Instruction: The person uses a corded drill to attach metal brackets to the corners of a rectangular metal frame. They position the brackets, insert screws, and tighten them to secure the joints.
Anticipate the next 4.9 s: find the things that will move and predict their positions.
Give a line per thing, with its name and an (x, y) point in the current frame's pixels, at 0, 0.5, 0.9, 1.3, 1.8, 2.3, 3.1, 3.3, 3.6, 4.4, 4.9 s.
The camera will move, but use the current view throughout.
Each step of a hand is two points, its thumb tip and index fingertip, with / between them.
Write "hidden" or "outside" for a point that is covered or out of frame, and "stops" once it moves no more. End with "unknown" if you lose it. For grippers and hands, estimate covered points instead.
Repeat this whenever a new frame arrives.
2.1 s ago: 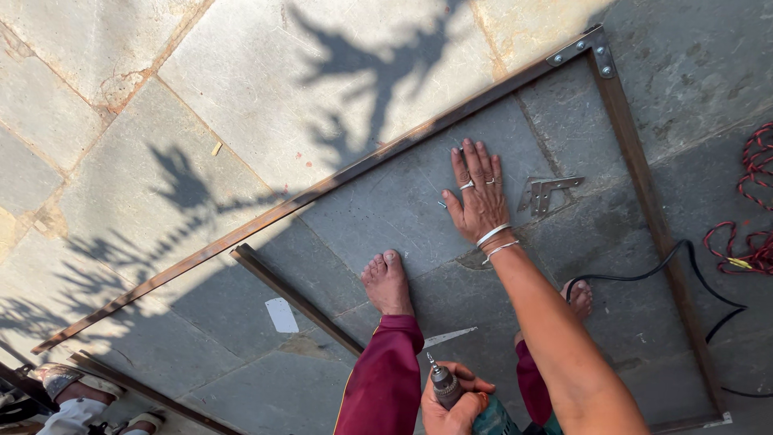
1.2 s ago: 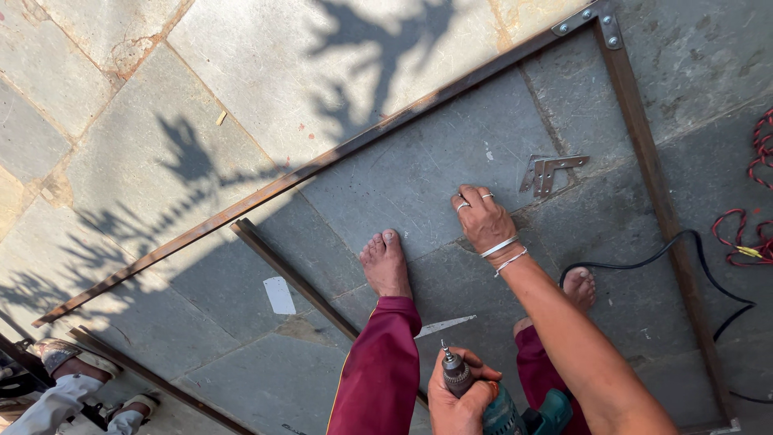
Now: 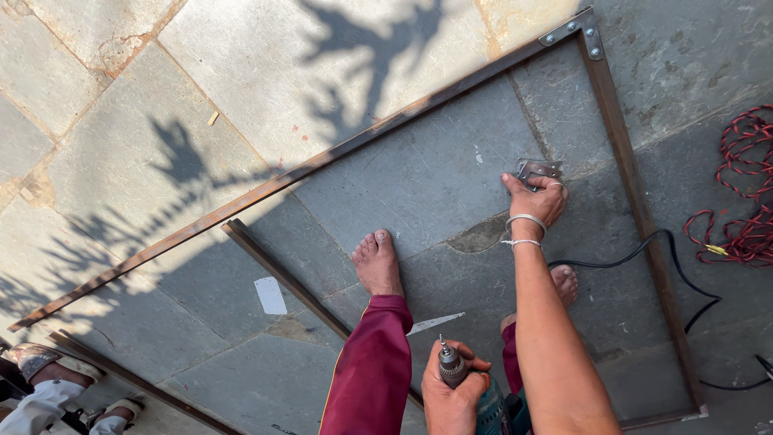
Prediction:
teal corded drill: (487, 404) (489, 409) (489, 407) (493, 406) (493, 404) (493, 404) (501, 412) outside outside outside outside
stack of L-shaped metal brackets: (534, 170) (517, 171) (517, 171) (517, 171) (517, 171) (518, 168) (539, 205) (623, 260) (665, 342) outside outside
left hand: (481, 379)/(471, 358) (480, 377)/(470, 356) (481, 373)/(470, 354) (483, 376)/(471, 357) (484, 375)/(471, 355) (486, 373)/(473, 353) (492, 373)/(484, 350) (474, 386)/(479, 355) outside/(457, 423) outside outside
right hand: (503, 170)/(529, 179) (551, 175)/(552, 192) (530, 171)/(538, 177) (562, 170)/(551, 188) (560, 163)/(554, 165) (529, 172)/(543, 156) (538, 212)/(540, 214) (631, 265)/(635, 277) (681, 355)/(684, 355) outside outside

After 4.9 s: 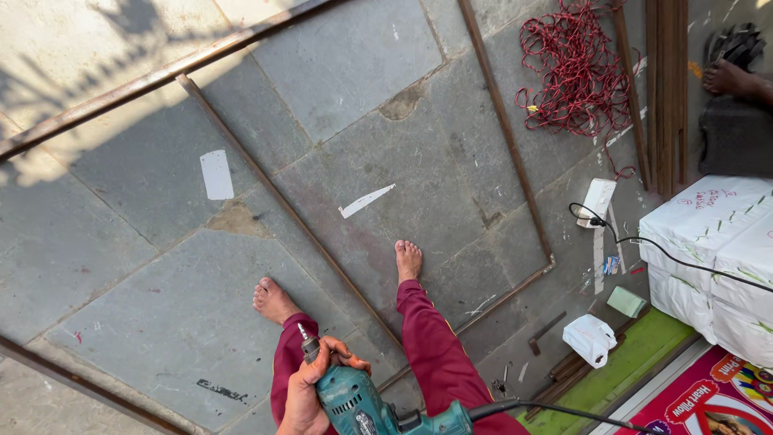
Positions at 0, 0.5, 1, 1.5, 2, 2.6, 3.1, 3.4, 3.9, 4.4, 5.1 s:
teal corded drill: (356, 407) (340, 426) outside outside (86, 315) (27, 259) (86, 253) (101, 239) stops
stack of L-shaped metal brackets: (602, 346) (601, 344) (601, 343) (413, 263) (257, 193) (162, 150) (120, 155) (92, 152) (80, 199) (72, 200) (72, 200)
long rusty metal frame bar: (181, 68) (181, 68) (181, 68) (181, 68) (181, 68) (181, 68) (181, 68) (181, 68) (181, 68) (124, 111) (177, 94)
short rusty metal frame bar: (85, 387) (85, 387) (85, 387) (85, 387) (85, 387) (85, 387) (85, 387) (85, 387) outside outside outside
left hand: (322, 346)/(342, 352) (309, 352)/(330, 360) outside outside (50, 296)/(75, 293) (17, 238)/(24, 234) (65, 235)/(67, 246) (78, 216)/(83, 236) outside outside outside
right hand: (537, 371)/(541, 381) (530, 375)/(532, 381) (535, 353)/(540, 353) (416, 265)/(427, 264) (268, 201)/(274, 202) (164, 160)/(178, 162) (132, 166)/(149, 163) (105, 168)/(123, 160) (104, 205)/(100, 180) (18, 140)/(8, 134) (114, 111)/(91, 108)

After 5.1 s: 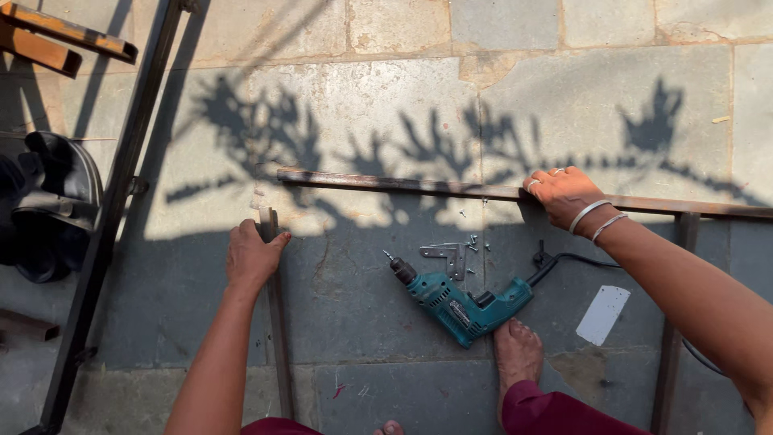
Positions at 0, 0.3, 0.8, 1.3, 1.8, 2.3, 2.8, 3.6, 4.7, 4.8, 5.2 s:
long rusty metal frame bar: (531, 196) (479, 193) (477, 211) (487, 217) (487, 216) (495, 214) (488, 218) (406, 206) stops
short rusty metal frame bar: (278, 320) (278, 326) (300, 225) (304, 217) (307, 218) (306, 293) (307, 216) (308, 377) (300, 384) (298, 385) (299, 395)
left hand: (293, 229)/(252, 217) (293, 247)/(261, 236) (316, 241)/(295, 232) (314, 217)/(291, 199) (319, 222)/(297, 209) (322, 220)/(306, 199) (320, 216)/(307, 215) (330, 220)/(308, 215) (316, 218)/(308, 218) stops
right hand: (545, 198)/(521, 184) (485, 197)/(474, 172) (431, 210)/(415, 195) (435, 212)/(419, 197) (441, 210)/(425, 202) (433, 205)/(427, 202) stops

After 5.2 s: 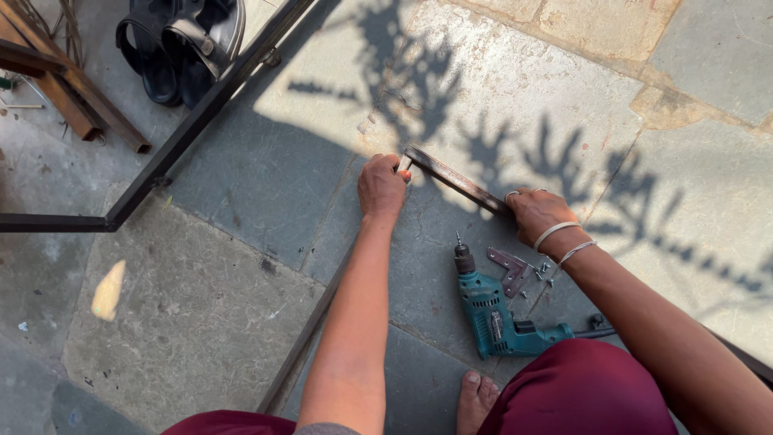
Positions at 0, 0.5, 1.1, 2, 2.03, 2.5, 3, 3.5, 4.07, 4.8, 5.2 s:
long rusty metal frame bar: (500, 209) (497, 208) (501, 218) (493, 209) (492, 210) (492, 209) (491, 210) (488, 209) (486, 202) (487, 204) (515, 216)
short rusty metal frame bar: (316, 317) (332, 285) (369, 239) (399, 183) (399, 183) (397, 176) (399, 174) (405, 179) (374, 225) stops
left hand: (405, 173)/(398, 167) (409, 179)/(400, 165) (410, 196)/(394, 186) (411, 186)/(412, 165) (413, 186)/(412, 166) (418, 164)/(406, 167) (421, 181)/(400, 174) (412, 192)/(398, 187) (479, 209)/(476, 176) (483, 198)/(457, 151) (479, 201)/(457, 155)
right hand: (525, 221)/(516, 211) (519, 223)/(514, 212) (528, 237)/(518, 228) (517, 237)/(523, 227) (516, 237)/(523, 228) (509, 241)/(518, 229) (510, 242)/(516, 230) (507, 240)/(513, 231) (510, 243)/(517, 228) (510, 241)/(516, 225) (520, 261)/(540, 252)

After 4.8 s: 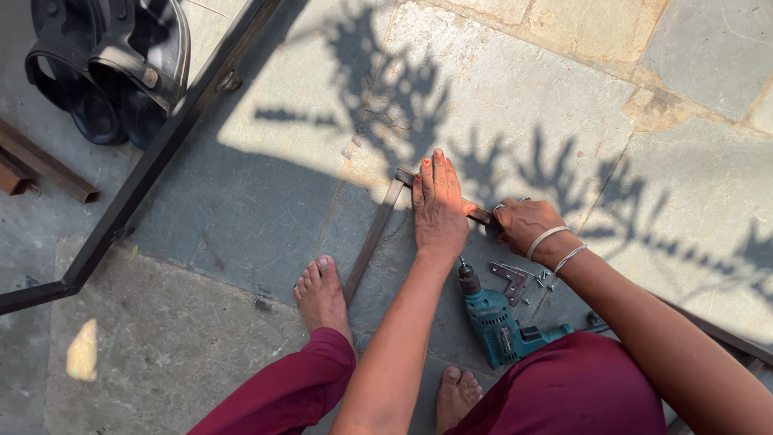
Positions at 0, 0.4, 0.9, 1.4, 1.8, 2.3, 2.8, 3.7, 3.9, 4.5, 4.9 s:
single L-shaped metal bracket: hidden hidden (500, 273) (525, 245) (421, 162) (404, 183) stops
long rusty metal frame bar: (483, 217) (625, 332) stops
left hand: (473, 203)/(444, 157) (470, 205)/(444, 161) (470, 202)/(443, 157) (477, 198)/(445, 154) (478, 195)/(426, 172) (475, 200)/(435, 204) (470, 200)/(436, 205) (452, 195)/(381, 188) stops
right hand: (502, 240)/(506, 223) (516, 264)/(533, 251) (506, 283)/(509, 267) (532, 241)/(531, 231) (427, 164)/(419, 148) (404, 182)/(400, 162) (421, 183)/(413, 161) (414, 183)/(415, 168) (411, 181)/(429, 173) (412, 178)/(411, 171) (408, 174)/(415, 174)

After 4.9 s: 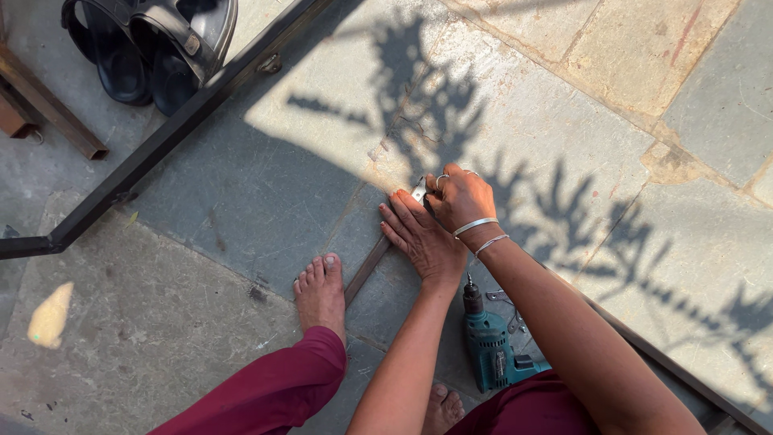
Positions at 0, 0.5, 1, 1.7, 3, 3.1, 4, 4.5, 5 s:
teal corded drill: (492, 354) (492, 354) (492, 354) (492, 354) (492, 354) (492, 354) (492, 354) (491, 351) (587, 333)
single silver screw: hidden hidden hidden hidden (469, 272) (469, 273) (466, 275) (466, 272) (564, 216)
left hand: (459, 216)/(399, 194) (461, 213)/(397, 192) (474, 225)/(395, 195) stops
right hand: (424, 186)/(430, 186) (424, 192)/(428, 187) (504, 284)/(511, 275) (506, 368)/(506, 342) (464, 271)/(469, 270) (461, 272)/(461, 270) (498, 389)/(496, 361) (490, 378)/(487, 352) (593, 377)/(607, 327)

